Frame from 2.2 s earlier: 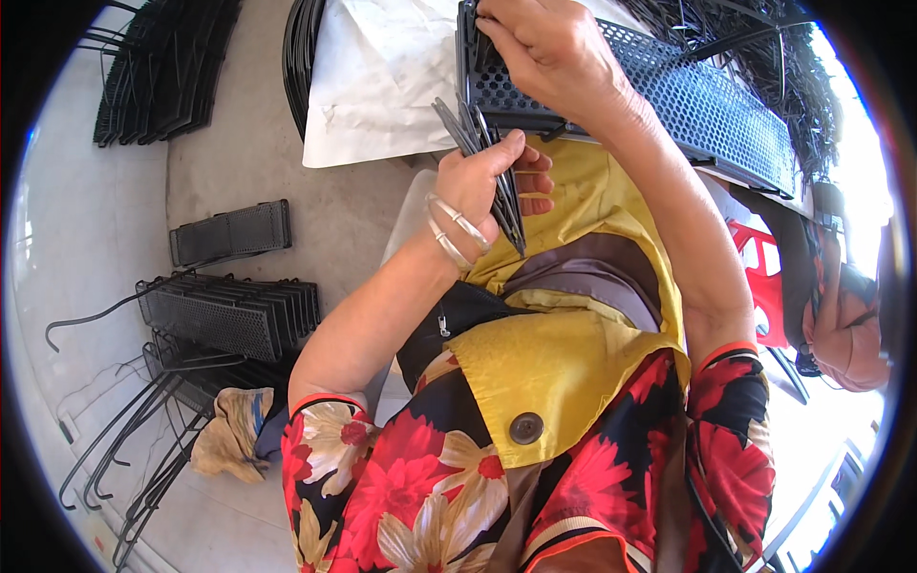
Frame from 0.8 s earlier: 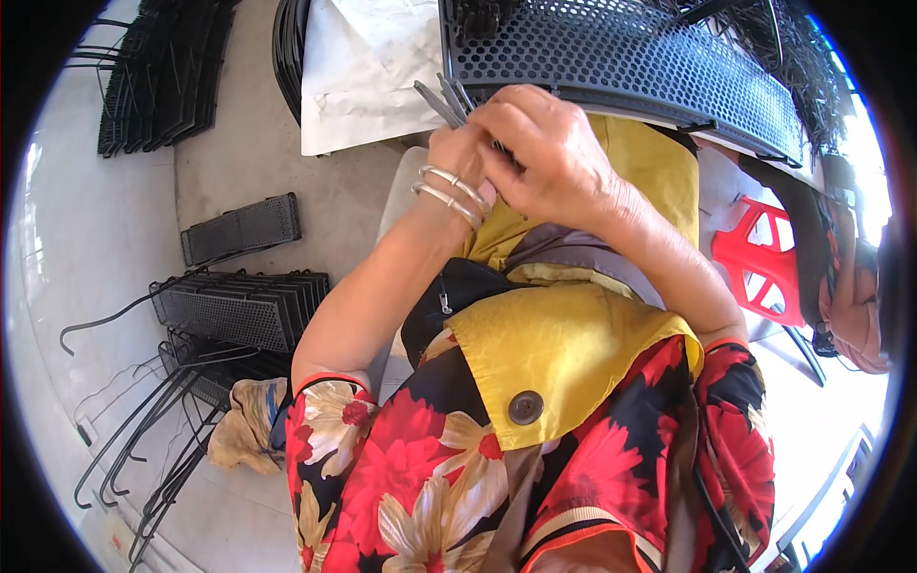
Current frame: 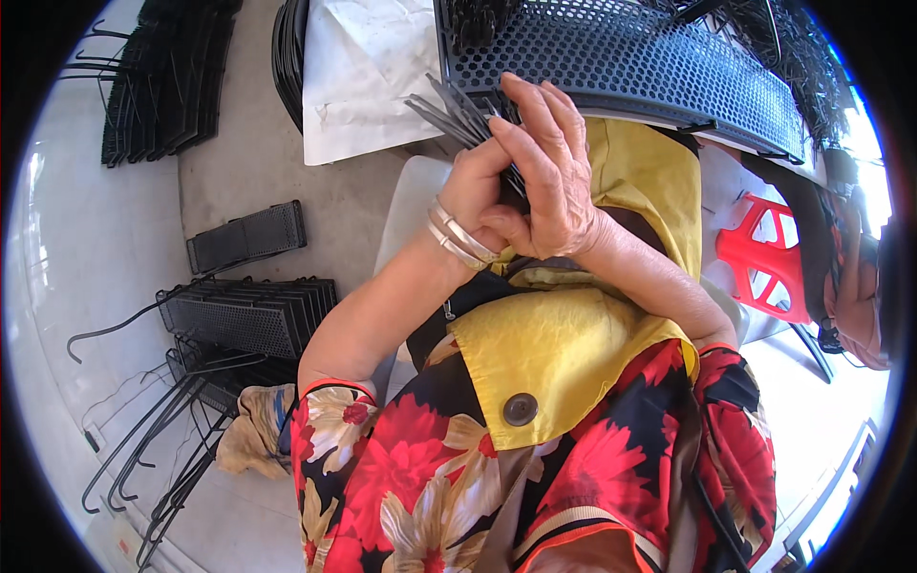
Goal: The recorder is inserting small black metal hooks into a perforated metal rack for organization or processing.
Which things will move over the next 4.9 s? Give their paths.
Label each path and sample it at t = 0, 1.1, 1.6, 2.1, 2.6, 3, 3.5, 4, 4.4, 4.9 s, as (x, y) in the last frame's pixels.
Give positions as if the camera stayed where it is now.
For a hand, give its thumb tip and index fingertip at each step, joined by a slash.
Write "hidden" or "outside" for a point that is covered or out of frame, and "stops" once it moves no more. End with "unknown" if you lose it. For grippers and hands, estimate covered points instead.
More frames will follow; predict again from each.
thin black stick: hidden (532, 160) (503, 25) hidden hidden hidden hidden hidden hidden hidden
thin black stick: hidden hidden hidden hidden (521, 69) (497, 26) hidden hidden hidden hidden
thin black stick: hidden hidden hidden hidden hidden hidden hidden (535, 50) (460, 36) (464, 39)
left hand: (520, 124)/(543, 128) (527, 148)/(535, 152) (507, 128)/(511, 144) (508, 123)/(520, 143) (490, 115)/(514, 128) (502, 124)/(525, 136) (520, 128)/(538, 143) (503, 126)/(516, 131) stops
right hand: (473, 220)/(502, 118) (542, 120)/(539, 108) (535, 0)/outside (487, 37)/(478, 29) (540, 34)/(545, 23) (515, 3)/outside (486, 80)/(485, 64) (567, 23)/(563, 21) (490, 38)/(482, 27) (491, 31)/(478, 25)

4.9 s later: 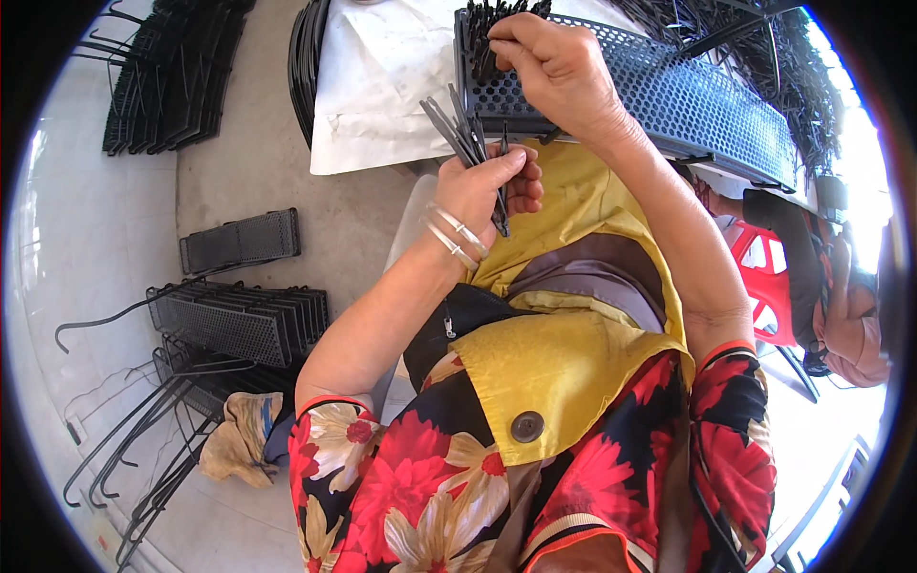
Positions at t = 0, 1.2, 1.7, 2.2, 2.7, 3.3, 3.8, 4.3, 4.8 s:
bundle of thin black sticks: (476, 152) (459, 153) (484, 163) (503, 168) (486, 149) (482, 157) stops
thin black stick: hidden (537, 127) (506, 66) hidden hidden hidden hidden hidden hidden
thin black stick: hidden hidden hidden hidden (556, 86) (539, 49) (515, 32) hidden hidden
thin black stick: hidden hidden hidden hidden hidden hidden hidden (523, 136) (558, 47)
left hand: (516, 153)/(529, 160) (499, 135)/(522, 140) (525, 158)/(544, 166) (547, 173)/(559, 184) (527, 140)/(535, 149) (518, 147)/(526, 154) (512, 148)/(526, 154) (518, 145)/(525, 152) (510, 143)/(524, 150)
right hand: (513, 55)/(502, 48) (563, 84)/(564, 80) (534, 56)/(531, 47) (517, 89)/(513, 78) (591, 60)/(585, 63) (562, 26)/(567, 23) (546, 30)/(543, 29) (534, 107)/(538, 92) (588, 30)/(595, 21)

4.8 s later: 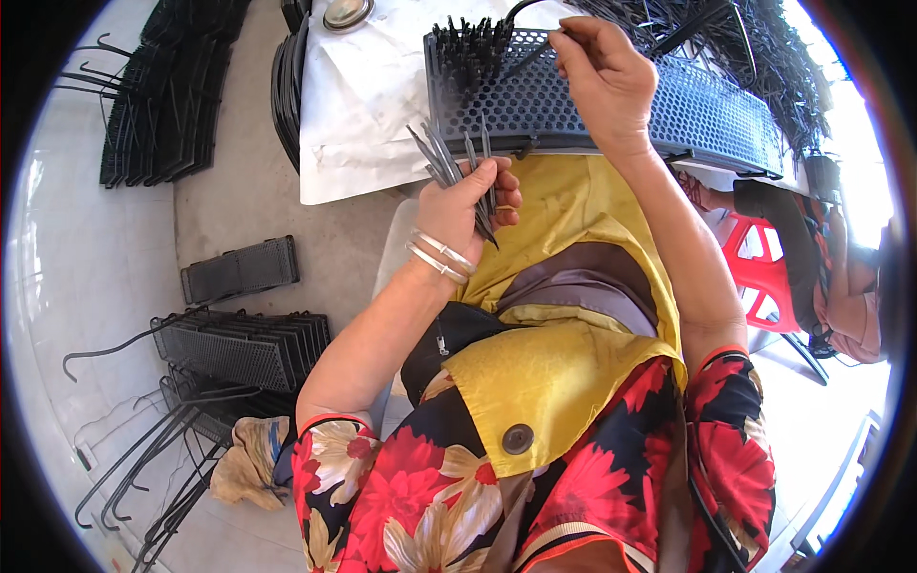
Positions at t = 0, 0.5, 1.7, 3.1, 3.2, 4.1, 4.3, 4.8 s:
bundle of thin black sticks: (458, 179) (461, 176) hidden (464, 171) (463, 174) (473, 176) (492, 180) (462, 175)
thin black stick: (526, 60) (489, 77) hidden hidden hidden hidden hidden hidden
right hand: (554, 39)/(561, 28) (505, 86)/(499, 67) (502, 52)/(505, 38) (513, 44)/(516, 33) (513, 45)/(517, 34) (499, 129)/(501, 108) (504, 139)/(500, 119) (537, 113)/(534, 94)

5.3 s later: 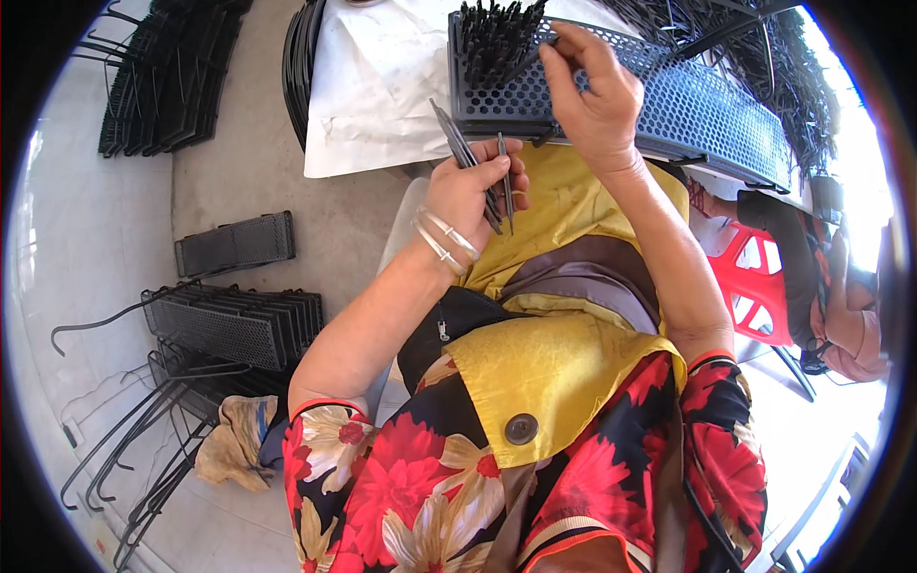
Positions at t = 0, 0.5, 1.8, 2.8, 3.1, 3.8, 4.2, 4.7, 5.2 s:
bundle of thin black sticks: (467, 160) (466, 157) (502, 173) (476, 163) (476, 164) (478, 163) (480, 167) (519, 182) (506, 202)
thin black stick: hidden hidden hidden (502, 68) (473, 85) hidden hidden hidden hidden
thin black stick: hidden hidden hidden (502, 176) (503, 175) (534, 64) (487, 82) hidden hidden
thin black stick: hidden hidden hidden hidden hidden hidden hidden (534, 161) (519, 76)
left hand: (503, 156)/(516, 146) (507, 147)/(523, 144) (539, 157)/(563, 177) (509, 152)/(530, 153) (510, 150)/(529, 153) (506, 144)/(529, 147) (510, 147)/(534, 149) (556, 193)/(567, 198) (515, 186)/(516, 175)
right hand: (548, 52)/(556, 31) (514, 112)/(511, 101) (503, 122)/(494, 100) (520, 56)/(528, 37) (504, 96)/(491, 84) (566, 39)/(569, 27) (520, 88)/(504, 68) (539, 122)/(535, 110) (539, 59)/(554, 43)

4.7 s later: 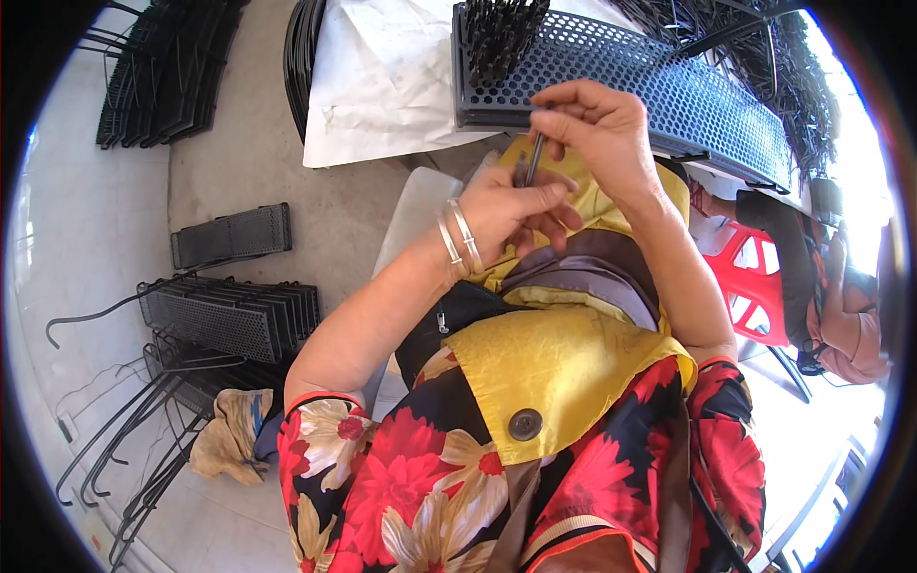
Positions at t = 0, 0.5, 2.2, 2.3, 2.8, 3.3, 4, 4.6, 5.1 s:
bundle of thin black sticks: (520, 175) (506, 195) hidden hidden hidden hidden hidden hidden hidden
thin black stick: (536, 153) (522, 68) hidden hidden hidden hidden hidden hidden hidden
left hand: (558, 186)/(568, 191) (516, 179)/(517, 167) (529, 165)/(540, 165) (530, 161)/(540, 162) (529, 150)/(535, 150) (537, 143)/(519, 127) (542, 139)/(525, 122) (541, 137)/(526, 120) (542, 136)/(532, 119)
right hand: (541, 114)/(537, 102) (542, 51)/(558, 36) (531, 60)/(536, 45) (522, 61)/(522, 47) (522, 56)/(520, 46) (524, 60)/(520, 49) (522, 63)/(514, 60) (526, 60)/(523, 54) (524, 56)/(525, 52)

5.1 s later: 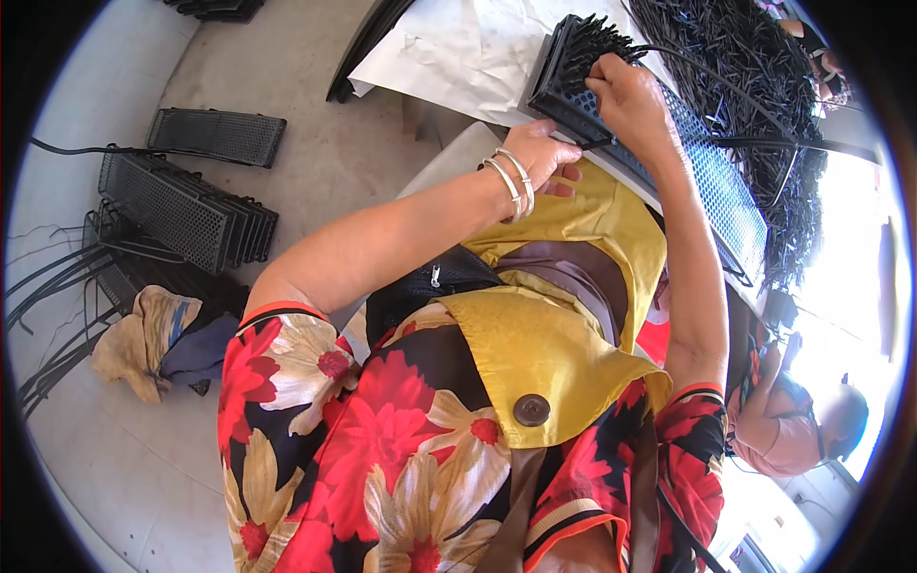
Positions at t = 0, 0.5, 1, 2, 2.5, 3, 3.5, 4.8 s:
handful of loose black sticks: hidden hidden hidden (652, 3) outside (641, 1) (654, 61) (644, 54)
left hand: (578, 150)/(570, 135) (566, 150)/(561, 140) (529, 166)/(528, 173) outside outside (662, 7)/outside (652, 64)/(662, 48) (631, 61)/(639, 47)
right hand: (596, 81)/(599, 79) (608, 144)/(621, 124) (631, 247)/(636, 240) (583, 261)/(588, 253) (556, 276)/(563, 258) (554, 291)/(559, 264) (584, 250)/(589, 247) (579, 243)/(585, 240)

